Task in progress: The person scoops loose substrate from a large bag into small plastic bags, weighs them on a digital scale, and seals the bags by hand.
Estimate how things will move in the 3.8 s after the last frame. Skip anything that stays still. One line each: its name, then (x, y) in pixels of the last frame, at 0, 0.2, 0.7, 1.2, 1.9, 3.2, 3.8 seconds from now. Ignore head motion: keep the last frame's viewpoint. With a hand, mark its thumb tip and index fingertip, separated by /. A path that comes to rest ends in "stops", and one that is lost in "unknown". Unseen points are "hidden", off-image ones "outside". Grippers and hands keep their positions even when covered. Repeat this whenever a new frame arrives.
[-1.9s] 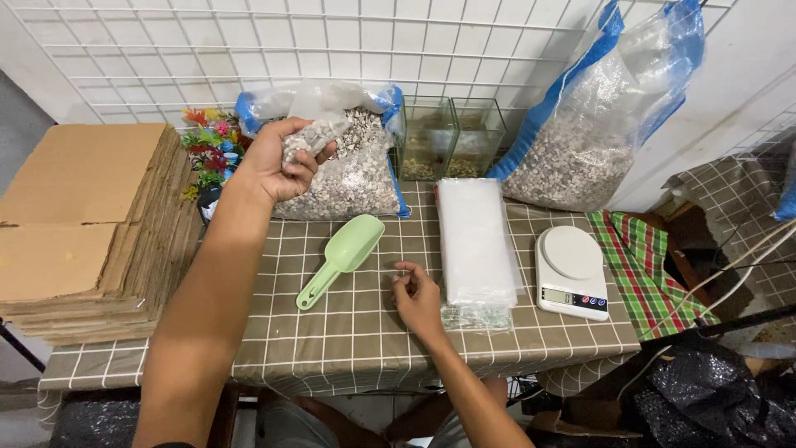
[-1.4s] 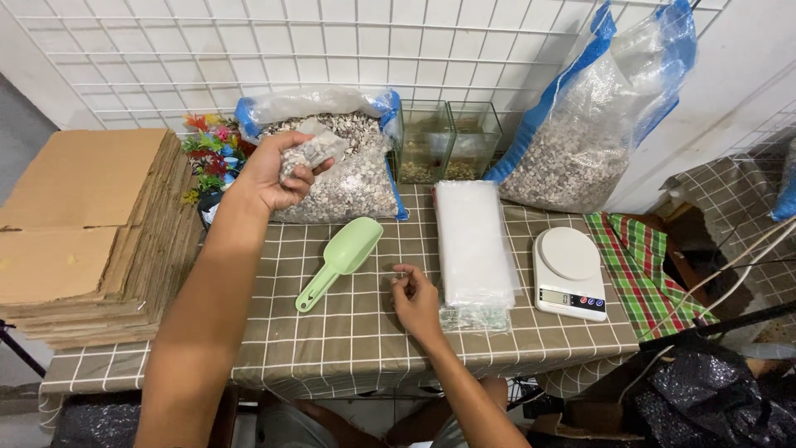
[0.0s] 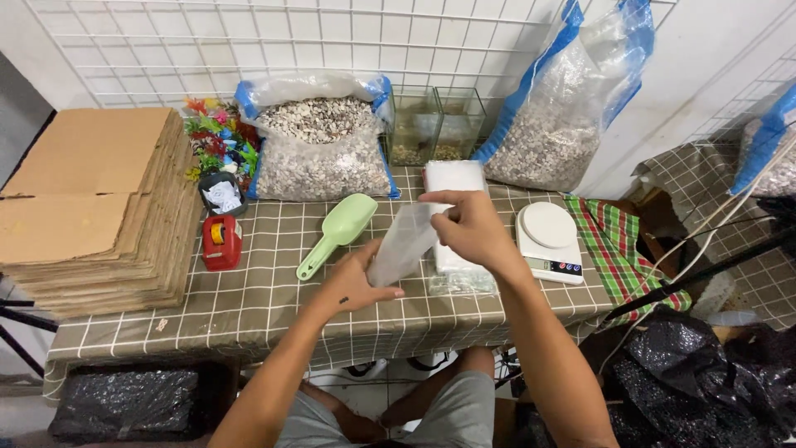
small clear plastic bag of substrate: (404, 243) (404, 252) (430, 237) (566, 202) (581, 190) (592, 193) (583, 191)
left hand: (402, 300)/(389, 246) (393, 291)/(369, 223) (424, 205)/(415, 172) (562, 151)/(557, 139) (583, 148)/(581, 145) (589, 151)/(592, 144) (587, 143)/(589, 136)
right hand: (438, 225)/(420, 202) (430, 239)/(417, 214) (474, 213)/(460, 189) (620, 167)/(606, 142) (636, 164)/(632, 145) (650, 160)/(647, 142) (643, 147)/(639, 128)

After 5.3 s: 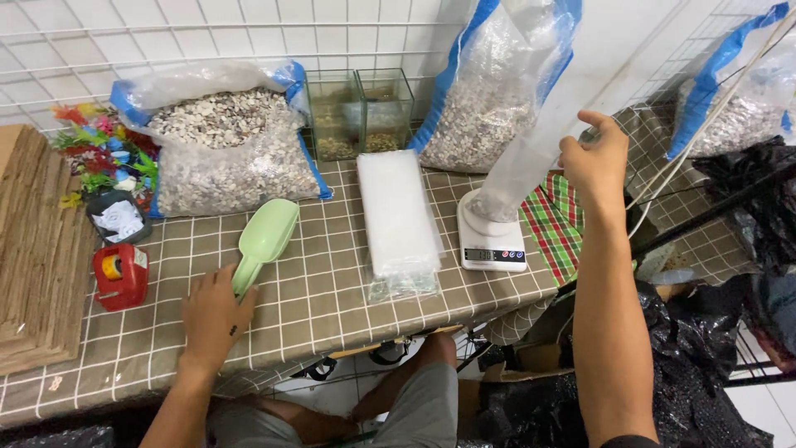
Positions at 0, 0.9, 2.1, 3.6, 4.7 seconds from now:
light green plastic scoop: (262, 243) (211, 129) (510, 99) (233, 70) (201, 129)
left hand: (255, 289)/(234, 270) (207, 144)/(194, 124) (475, 107)/(491, 71) (208, 93)/(176, 65) (188, 153)/(166, 140)
right hand: (568, 144)/(581, 115) (562, 140)/(569, 115) (554, 140)/(526, 122) (556, 127)/(594, 115) (549, 139)/(559, 129)

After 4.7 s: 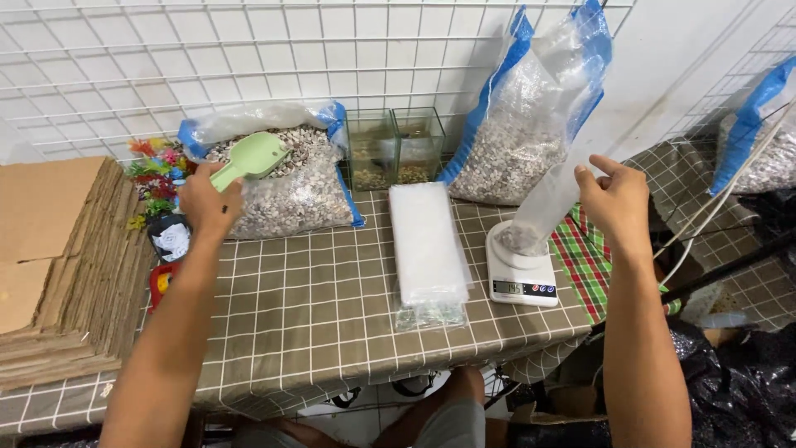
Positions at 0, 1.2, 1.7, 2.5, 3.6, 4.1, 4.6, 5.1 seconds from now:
light green plastic scoop: (251, 159) (556, 131) (570, 105) (216, 142) (237, 146) (277, 148) (261, 153) (245, 152)
small clear plastic bag of substrate: (545, 209) (551, 202) (551, 205) (552, 201) (536, 212) (527, 217) (515, 204) (453, 258)
left hand: (238, 181)/(221, 169) (538, 130)/(551, 94) (534, 105)/(547, 76) (202, 178)/(182, 152) (230, 126)/(203, 139) (280, 126)/(267, 120) (275, 139)/(216, 112) (218, 151)/(232, 145)
right hand: (581, 174)/(591, 163) (593, 175)/(597, 141) (593, 173)/(598, 142) (604, 160)/(622, 143) (543, 173)/(575, 168) (551, 177)/(552, 184) (572, 161)/(562, 155) (493, 213)/(483, 202)

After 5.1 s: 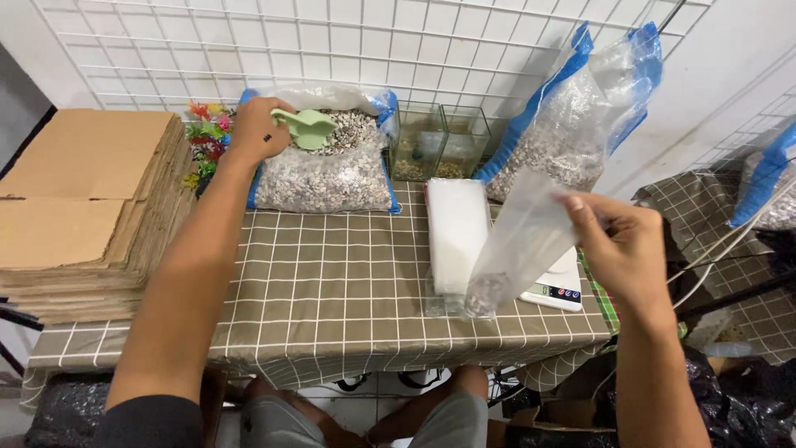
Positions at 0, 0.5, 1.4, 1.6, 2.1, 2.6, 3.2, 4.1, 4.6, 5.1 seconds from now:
light green plastic scoop: (306, 127) (323, 126) (320, 145) stops
small clear plastic bag of substrate: (519, 244) (502, 234) (376, 256) (365, 267) (368, 273) stops
left hand: (283, 123)/(295, 118) (287, 128)/(304, 129) (378, 290)/(357, 216) (358, 297)/(345, 237) (382, 217)/(364, 203) (374, 229)/(367, 221) (359, 239)/(364, 213) (348, 246)/(346, 220) stops
right hand: (566, 204)/(555, 195) (537, 208)/(525, 204) (386, 230)/(384, 234) (370, 247)/(375, 248) (381, 248)/(380, 256) (381, 216)/(386, 248) (383, 210)/(394, 238) (459, 233)/(468, 232) (461, 263)/(476, 249) (510, 289)/(532, 257)

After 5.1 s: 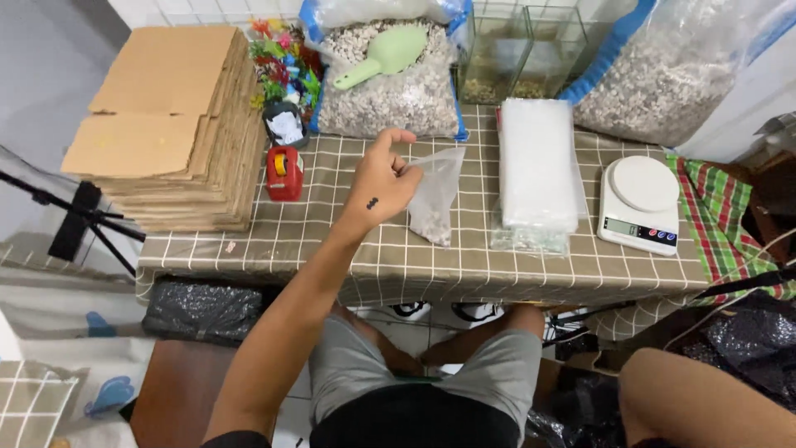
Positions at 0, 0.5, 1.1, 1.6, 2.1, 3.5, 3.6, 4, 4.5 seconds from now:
small clear plastic bag of substrate: (434, 197) (432, 203) (425, 205) (425, 202) (426, 191) (446, 200) (440, 219) (425, 215) (405, 218)
left hand: (408, 169)/(410, 143) (410, 174)/(414, 157) (400, 174)/(403, 167) (405, 168)/(404, 153) (396, 151)/(395, 143) (450, 280)/(445, 195) (444, 247)/(436, 190) (426, 217)/(426, 212) (393, 229)/(370, 206)
right hand: (616, 203)/(653, 163) (438, 155)/(453, 144) (465, 159)/(454, 160) (462, 163)/(455, 157) (466, 149)/(462, 154) (487, 180)/(468, 213) (501, 167)/(472, 199) (442, 167)/(437, 177) (416, 235)/(423, 220)

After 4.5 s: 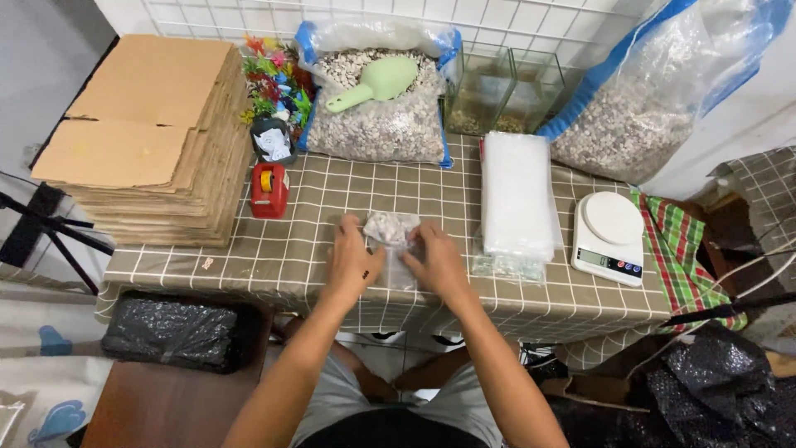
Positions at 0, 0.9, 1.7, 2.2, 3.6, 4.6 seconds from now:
small clear plastic bag of substrate: (393, 241) (397, 233) (406, 219) (407, 225) (409, 232) (410, 237)
left hand: (381, 252)/(359, 228) (388, 228)/(380, 214) (410, 261)/(409, 241) (396, 257)/(390, 255) (383, 241)/(382, 241) (392, 251)/(388, 250)
right hand: (403, 259)/(411, 245) (415, 230)/(412, 220) (422, 240)/(433, 211) (415, 249)/(419, 233) (431, 241)/(434, 240) (442, 258)/(436, 252)

